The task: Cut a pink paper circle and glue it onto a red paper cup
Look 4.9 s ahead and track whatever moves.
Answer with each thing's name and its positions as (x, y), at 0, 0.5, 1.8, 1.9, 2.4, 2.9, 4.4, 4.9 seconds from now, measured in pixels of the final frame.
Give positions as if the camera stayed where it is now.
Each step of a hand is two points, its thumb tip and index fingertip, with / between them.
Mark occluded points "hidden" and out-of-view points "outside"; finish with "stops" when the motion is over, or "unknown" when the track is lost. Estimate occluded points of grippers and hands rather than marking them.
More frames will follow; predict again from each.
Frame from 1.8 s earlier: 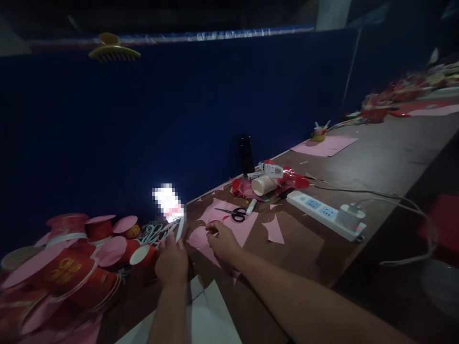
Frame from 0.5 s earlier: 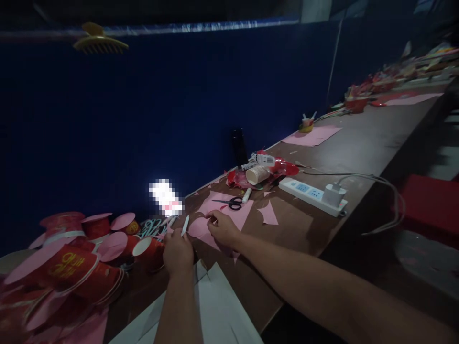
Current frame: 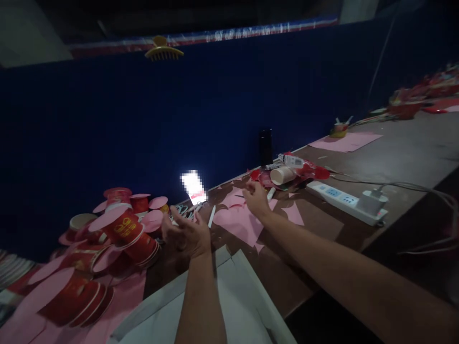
small red paper cup: (181, 229) (180, 228) (233, 220) (238, 219) stops
white glue tube: (271, 193) hidden (250, 193) stops
left hand: (198, 216)/(175, 208) (193, 222)/(160, 227) unknown
right hand: (246, 190)/(247, 185) (260, 191)/(273, 186) (246, 198)/(244, 195) (245, 198)/(242, 194) (244, 200)/(240, 190) stops

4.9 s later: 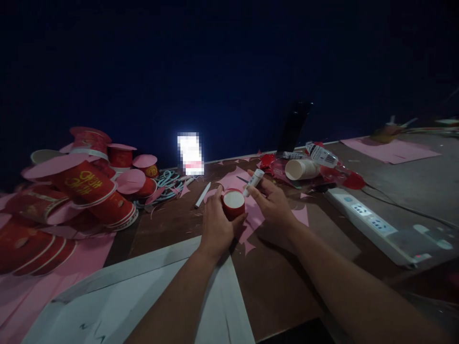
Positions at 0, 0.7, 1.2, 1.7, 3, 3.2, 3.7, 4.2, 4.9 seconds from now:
right hand: (250, 187)/(247, 171) (256, 180)/(252, 170) (258, 180)/(251, 176) (255, 182)/(250, 171) (249, 188)/(246, 169) (251, 185)/(249, 167) (250, 185)/(249, 166) (247, 187)/(244, 168) (246, 187)/(241, 174)

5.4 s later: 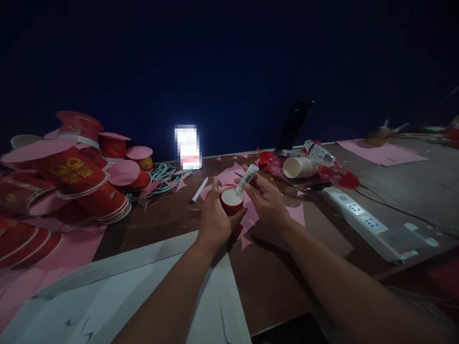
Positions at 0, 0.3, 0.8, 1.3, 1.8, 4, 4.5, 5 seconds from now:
small red paper cup: (232, 203) (232, 200) (232, 204) (228, 212) (229, 211) hidden hidden (233, 204)
white glue tube: (247, 179) (256, 173) (258, 181) (241, 195) (239, 195) (256, 179) (253, 181) (257, 178)
left hand: (245, 209)/(219, 176) (242, 210)/(222, 178) (247, 210)/(224, 182) (235, 208)/(234, 195) (234, 206)/(232, 195) unknown
right hand: (245, 184)/(241, 168) (254, 175)/(250, 167) (256, 184)/(254, 174) (244, 201)/(240, 182) (251, 188)/(248, 182) (255, 180)/(254, 162) (253, 181)/(251, 161) (257, 178)/(256, 160)

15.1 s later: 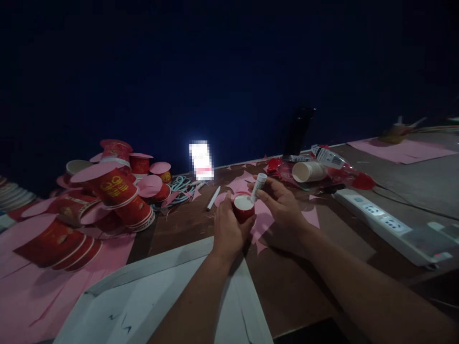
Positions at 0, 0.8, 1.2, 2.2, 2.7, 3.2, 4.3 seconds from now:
right hand: (258, 190)/(254, 181) (263, 186)/(262, 175) (261, 188)/(259, 177) (260, 188)/(258, 179) stops

